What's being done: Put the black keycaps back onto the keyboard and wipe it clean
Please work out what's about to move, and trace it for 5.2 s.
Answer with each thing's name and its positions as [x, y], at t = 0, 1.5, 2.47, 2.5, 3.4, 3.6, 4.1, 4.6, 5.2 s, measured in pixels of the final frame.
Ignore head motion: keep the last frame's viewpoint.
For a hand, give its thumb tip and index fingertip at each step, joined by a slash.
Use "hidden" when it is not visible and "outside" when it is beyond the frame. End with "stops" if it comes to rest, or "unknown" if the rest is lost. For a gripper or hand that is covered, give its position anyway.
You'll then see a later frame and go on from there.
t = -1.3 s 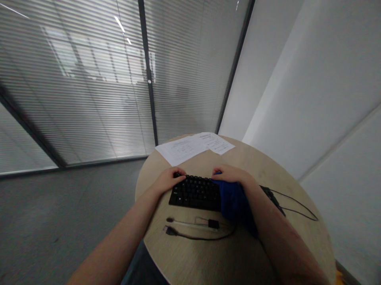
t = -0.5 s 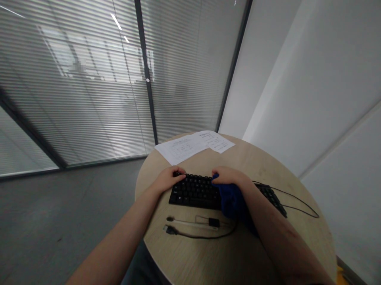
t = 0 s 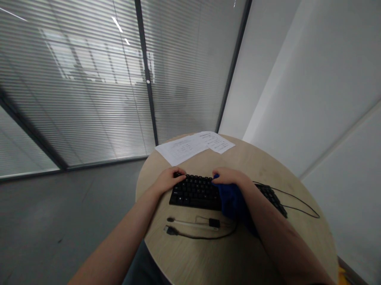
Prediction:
right hand: [215, 183]/[214, 182] [223, 180]/[223, 178] [219, 186]/[219, 183] [219, 186]/[219, 183] [219, 185]/[219, 183] [219, 185]/[219, 183] [219, 184]/[218, 181] [224, 180]/[225, 178] [223, 186]/[223, 183]

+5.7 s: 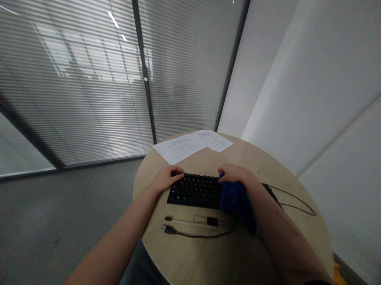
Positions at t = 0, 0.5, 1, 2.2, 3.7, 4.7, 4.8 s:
blue cleaning cloth: [235, 200] [249, 201] [243, 205] [240, 207] [244, 206] [248, 203] [247, 206]
right hand: [221, 181]/[221, 178] [236, 181]/[234, 181] [224, 177]/[224, 175] [232, 182]/[227, 183] [236, 177]/[234, 181] [245, 175]/[242, 178] [240, 179]/[237, 181]

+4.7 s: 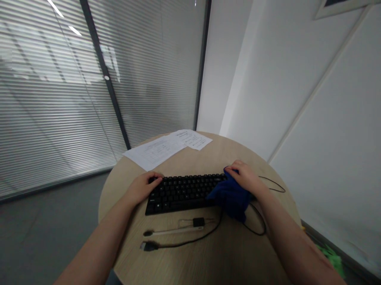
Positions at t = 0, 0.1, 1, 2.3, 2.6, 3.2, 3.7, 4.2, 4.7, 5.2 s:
right hand: [226, 170]/[224, 173] [222, 174]/[219, 177] [222, 180]/[222, 182] [226, 178]/[225, 181] [233, 173]/[231, 176] [230, 178]/[228, 181] [229, 177]/[228, 180] [234, 174]/[233, 178] [233, 177]/[231, 180] [239, 163]/[237, 167]

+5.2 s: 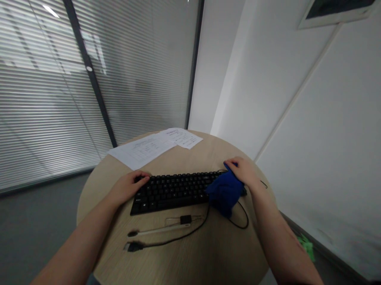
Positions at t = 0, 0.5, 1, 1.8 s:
blue cleaning cloth: [226, 191] [275, 187] [246, 204] [247, 205]
right hand: [226, 163]/[225, 166] [275, 141]/[271, 139] [231, 175]/[227, 174] [229, 177]/[226, 177]

